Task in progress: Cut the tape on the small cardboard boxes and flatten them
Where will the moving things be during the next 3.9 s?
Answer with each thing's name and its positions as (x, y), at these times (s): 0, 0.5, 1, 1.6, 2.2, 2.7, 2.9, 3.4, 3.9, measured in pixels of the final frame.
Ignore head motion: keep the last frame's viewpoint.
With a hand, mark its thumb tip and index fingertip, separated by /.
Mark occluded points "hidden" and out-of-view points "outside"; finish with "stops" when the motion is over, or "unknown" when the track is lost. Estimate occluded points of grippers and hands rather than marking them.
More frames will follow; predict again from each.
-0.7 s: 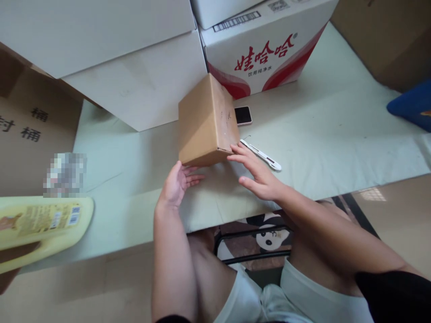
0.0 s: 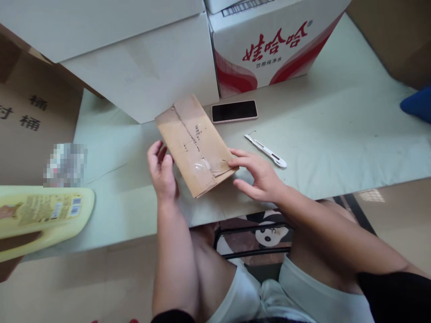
small brown cardboard box: (195, 146) (183, 165) (188, 167) (193, 165) (199, 162) (206, 161) (209, 161) stops
white utility knife: (267, 152) (267, 152) (267, 152) (264, 153) (265, 199) (256, 215) (257, 213) (257, 201) (264, 205)
left hand: (170, 154)/(161, 143) (150, 167)/(121, 151) (160, 159)/(148, 151) (160, 159)/(147, 150) (165, 156)/(157, 150) unknown
right hand: (235, 183)/(227, 165) (236, 192)/(226, 176) (233, 184)/(222, 174) (273, 160)/(270, 154) (276, 219)/(274, 219) (254, 224)/(254, 225) (256, 217)/(247, 209) (256, 207)/(247, 200) (266, 206)/(251, 205)

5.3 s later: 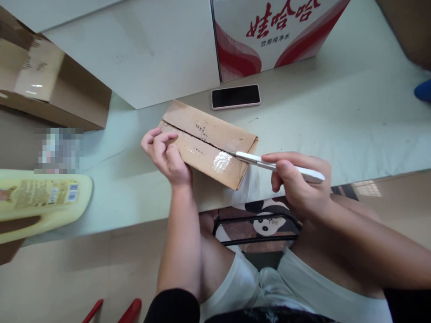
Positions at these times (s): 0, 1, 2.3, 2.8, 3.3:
small brown cardboard box: (207, 144) (207, 145) (204, 137) (193, 149) (209, 139)
white utility knife: (279, 167) (260, 142) hidden (247, 138) hidden
left hand: (170, 145)/(176, 142) (170, 147)/(174, 138) (156, 146)/(163, 139) unknown
right hand: (276, 161)/(262, 164) (255, 160)/(252, 145) (251, 166)/(252, 161) (240, 180)/(233, 167) (252, 176)/(258, 129)

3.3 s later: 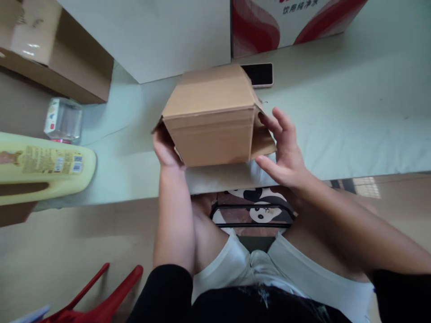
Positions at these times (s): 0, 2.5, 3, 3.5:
small brown cardboard box: (212, 117) (222, 119) (234, 136) (240, 135)
right hand: (254, 158)/(266, 108) (286, 119)/(282, 109) (284, 121)/(273, 125) (281, 115)/(284, 99)

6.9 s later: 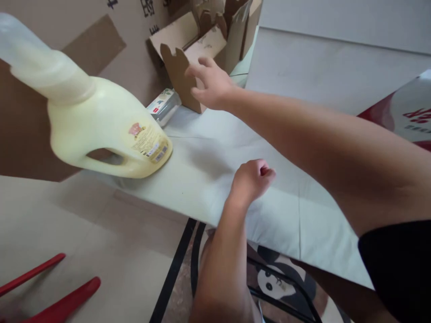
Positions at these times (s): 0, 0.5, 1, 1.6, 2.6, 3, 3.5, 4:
small brown cardboard box: (192, 61) (217, 71) (287, 184) (302, 199) (312, 208) (314, 212) (272, 177) (296, 193)
left hand: (271, 172)/(262, 178) (255, 154)/(249, 163) (233, 147)/(248, 134) (320, 178)/(306, 163) (421, 274)/(393, 216) (394, 250)/(370, 222) (330, 230)/(315, 203) (330, 238)/(308, 227)
right hand: (194, 87)/(190, 82) (224, 108)/(221, 99) (403, 238)/outside outside outside outside outside/(416, 263) outside

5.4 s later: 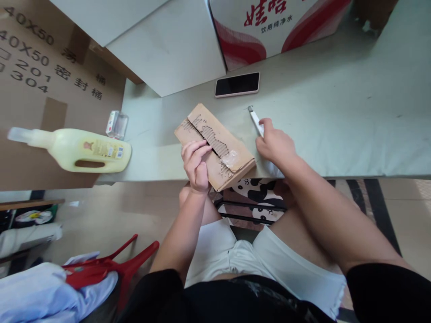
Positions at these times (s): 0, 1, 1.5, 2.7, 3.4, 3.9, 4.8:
white utility knife: (261, 133) (274, 103) (278, 104) (270, 173) (261, 169) (260, 168) (282, 134)
small brown cardboard box: (214, 146) (219, 140) (219, 137) (218, 135) (217, 136) stops
left hand: (203, 162)/(213, 150) (224, 164)/(231, 148) (228, 159)/(234, 145) (225, 163)/(228, 158) (225, 162)/(231, 152) stops
right hand: (257, 138)/(257, 126) (275, 123)/(272, 106) (290, 128)/(279, 109) (266, 181)/(257, 180) (261, 176)/(251, 175) (263, 174)/(253, 173) (285, 167)/(273, 161)

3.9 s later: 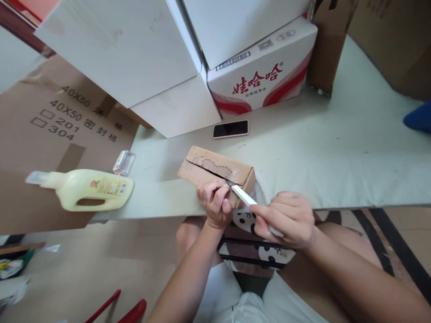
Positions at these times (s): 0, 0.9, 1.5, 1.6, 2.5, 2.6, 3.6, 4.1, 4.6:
white utility knife: (255, 207) (267, 180) (272, 150) (267, 157) (267, 160) stops
small brown cardboard box: (217, 175) (215, 177) (216, 177) (218, 176) (219, 175) (220, 174) (218, 174) (219, 174) (200, 188)
left hand: (224, 200)/(230, 190) (223, 200)/(227, 189) (223, 197)/(231, 183) (224, 196)/(232, 183) (229, 175)/(232, 170) (229, 175)/(232, 171) (227, 178)/(228, 177) (223, 175)/(216, 175) (168, 210)/(189, 199)
right hand: (259, 212)/(249, 211) (275, 207)/(264, 201) (268, 169)/(261, 164) (263, 168)/(257, 163) (247, 183)/(238, 166) (247, 183)/(238, 166) (247, 182)/(238, 167) (247, 182)/(238, 166) (240, 184)/(237, 175)

